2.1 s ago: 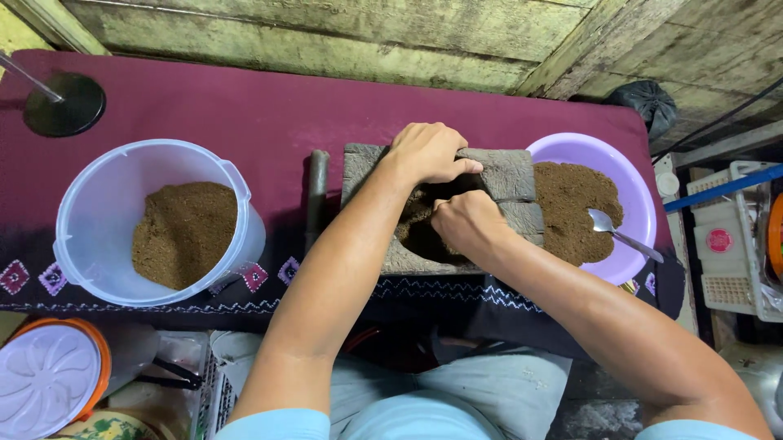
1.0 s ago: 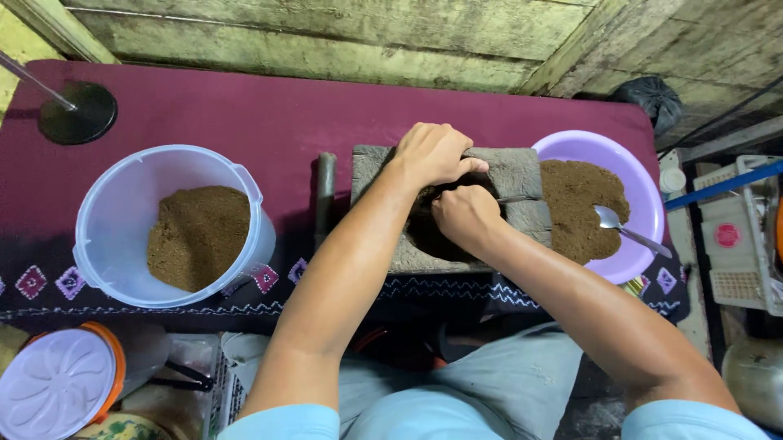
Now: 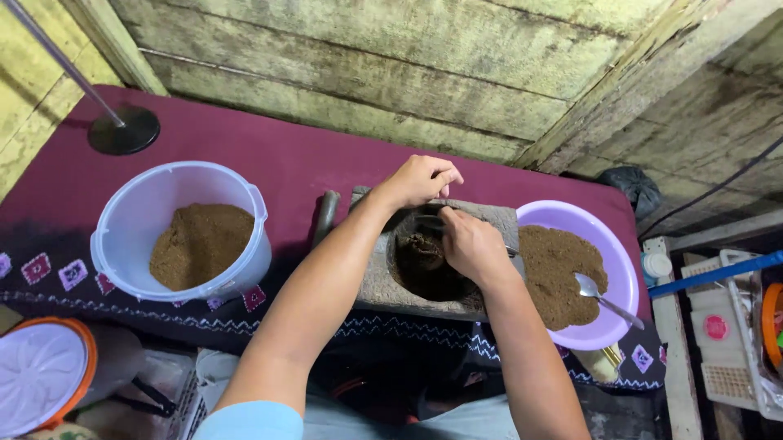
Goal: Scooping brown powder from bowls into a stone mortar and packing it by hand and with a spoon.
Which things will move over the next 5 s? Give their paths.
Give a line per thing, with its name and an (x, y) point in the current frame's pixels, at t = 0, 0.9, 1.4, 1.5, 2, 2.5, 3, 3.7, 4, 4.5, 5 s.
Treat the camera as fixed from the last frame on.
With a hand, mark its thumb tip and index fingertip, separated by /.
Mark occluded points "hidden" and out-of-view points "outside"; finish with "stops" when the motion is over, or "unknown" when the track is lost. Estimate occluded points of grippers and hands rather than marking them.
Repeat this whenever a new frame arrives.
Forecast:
metal spoon: (465, 236) (475, 245) (471, 239) (471, 238) (466, 233) (465, 251) (465, 241) (465, 234) (470, 253) (466, 247) (471, 246)
left hand: (454, 173)/(459, 183) (456, 184)/(452, 195) (455, 185)/(453, 195) (456, 185)/(453, 195) (455, 183)/(453, 193) (463, 194)/(455, 201) (466, 212)/(452, 208) (442, 185)/(418, 194) stops
right hand: (447, 239)/(447, 224) (457, 251)/(460, 259) (464, 248)/(458, 254) (448, 249)/(445, 254) (453, 229)/(449, 225) (448, 238)/(444, 240) (439, 240)/(446, 251) (436, 232)/(436, 229) (447, 239)/(452, 246) (439, 244)/(441, 247) (442, 241)/(448, 252)

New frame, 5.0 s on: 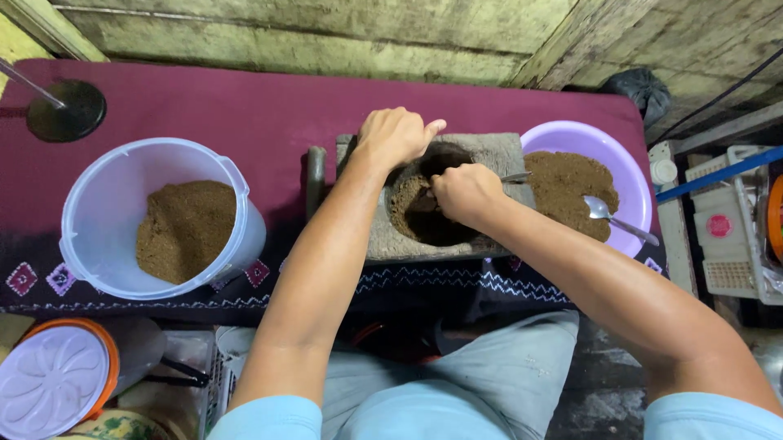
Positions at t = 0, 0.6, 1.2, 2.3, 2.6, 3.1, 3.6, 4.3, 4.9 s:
metal spoon: (477, 186) (486, 192) (459, 198) (501, 174) (473, 184) (462, 182) (463, 188) (470, 177) (472, 186)
right hand: (445, 185)/(453, 196) (452, 213)/(469, 211) (436, 202)/(447, 205) (484, 178)/(484, 190) (453, 183)/(455, 181) (433, 173)/(439, 181) (434, 182)/(427, 176) (446, 175)/(437, 170) (440, 177)/(445, 182)

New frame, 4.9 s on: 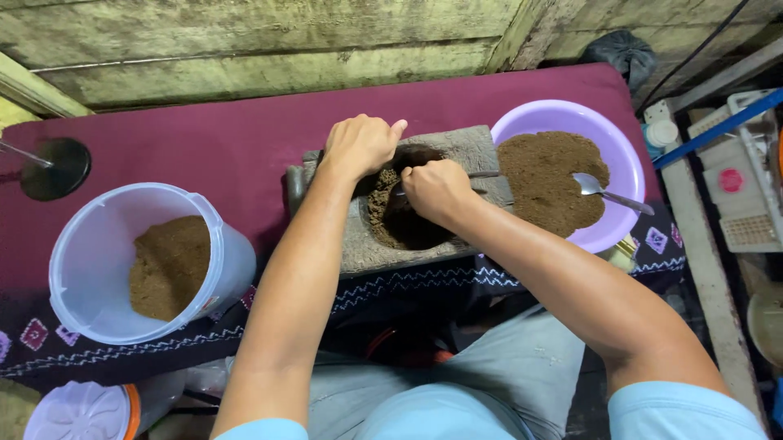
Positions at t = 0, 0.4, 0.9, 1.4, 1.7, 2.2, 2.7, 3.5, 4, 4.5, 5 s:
metal spoon: (447, 182) (442, 186) (439, 180) (434, 182) (431, 183) (445, 175) (446, 177) (463, 190) (455, 191) (441, 178) (434, 193)
right hand: (412, 179)/(419, 183) (410, 186)/(414, 184) (407, 181)/(406, 176) (398, 191)/(410, 198) (404, 194)/(413, 202) (417, 173)/(425, 183) (415, 185)/(423, 188) (426, 212)/(442, 209) (428, 206)/(444, 209) (411, 192)/(430, 200) (406, 206)/(421, 214)

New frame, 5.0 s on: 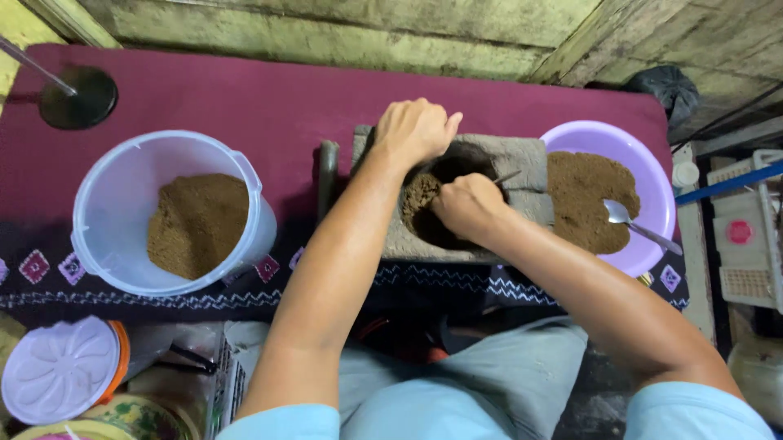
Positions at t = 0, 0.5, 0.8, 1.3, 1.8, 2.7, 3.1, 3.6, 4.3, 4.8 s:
metal spoon: (473, 196) (476, 192) (479, 178) (475, 170) (490, 170) (483, 191) (511, 178) (492, 203) (502, 225) (503, 213)
left hand: (457, 123)/(435, 136) (455, 124)/(434, 137) (458, 120)/(434, 134) (455, 119)/(434, 135) (455, 119)/(434, 137) (456, 116)/(434, 136) (455, 117)/(433, 136) (447, 105)/(446, 109) (402, 227)/(392, 187) (406, 203)/(384, 161)
right hand: (443, 203)/(456, 214) (450, 198)/(462, 210) (448, 179)/(459, 194) (444, 170)/(445, 176) (458, 161)/(459, 163) (455, 201)/(467, 212) (480, 177)/(482, 178) (525, 212)/(537, 200) (488, 230)/(481, 217) (493, 220)/(490, 208)

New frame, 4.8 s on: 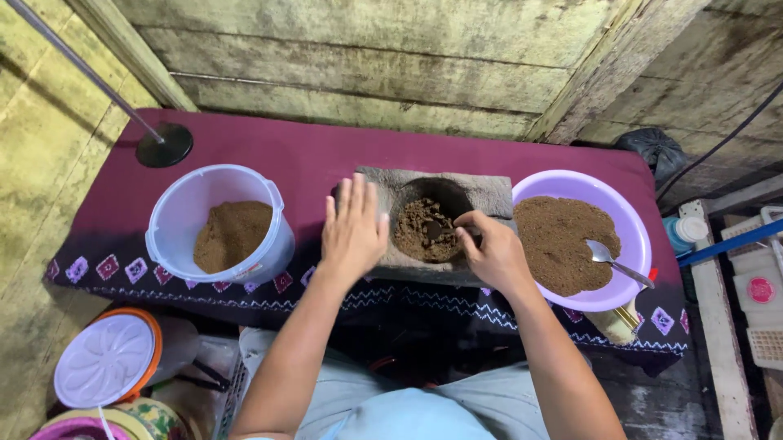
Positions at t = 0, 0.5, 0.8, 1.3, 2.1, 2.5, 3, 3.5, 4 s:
metal spoon: (465, 229) (462, 234) (457, 237) (456, 240) (464, 216) (448, 218) (464, 207) (460, 229) (444, 217)
left hand: (383, 216)/(371, 186) (398, 224)/(383, 196) (389, 211)/(391, 186) (412, 247)/(417, 236) (402, 192)/(409, 174) stops
right hand: (456, 234)/(454, 224) (453, 236)/(449, 226) (450, 235)/(445, 231) (447, 241)/(442, 233) (463, 211)/(465, 215) (450, 219)/(445, 221) (463, 204)/(462, 208) (462, 227)/(465, 231) (442, 208)/(445, 210)

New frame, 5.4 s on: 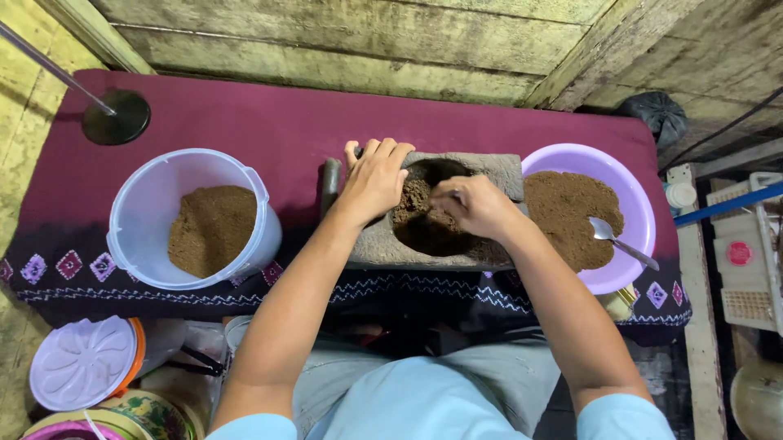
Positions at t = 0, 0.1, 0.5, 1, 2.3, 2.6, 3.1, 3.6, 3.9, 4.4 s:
metal spoon: (448, 200) (443, 196) (469, 207) (455, 200) (468, 236) (444, 184) (470, 198) (444, 194) (441, 193) (480, 188)
right hand: (434, 203)/(432, 208) (444, 186)/(444, 195) (468, 205)/(471, 207) (445, 194)/(451, 200) (461, 237)/(463, 241) (435, 185)/(431, 188) (465, 196)/(466, 198) (443, 189)/(435, 193) (446, 184)/(437, 190) (483, 184)/(479, 191)

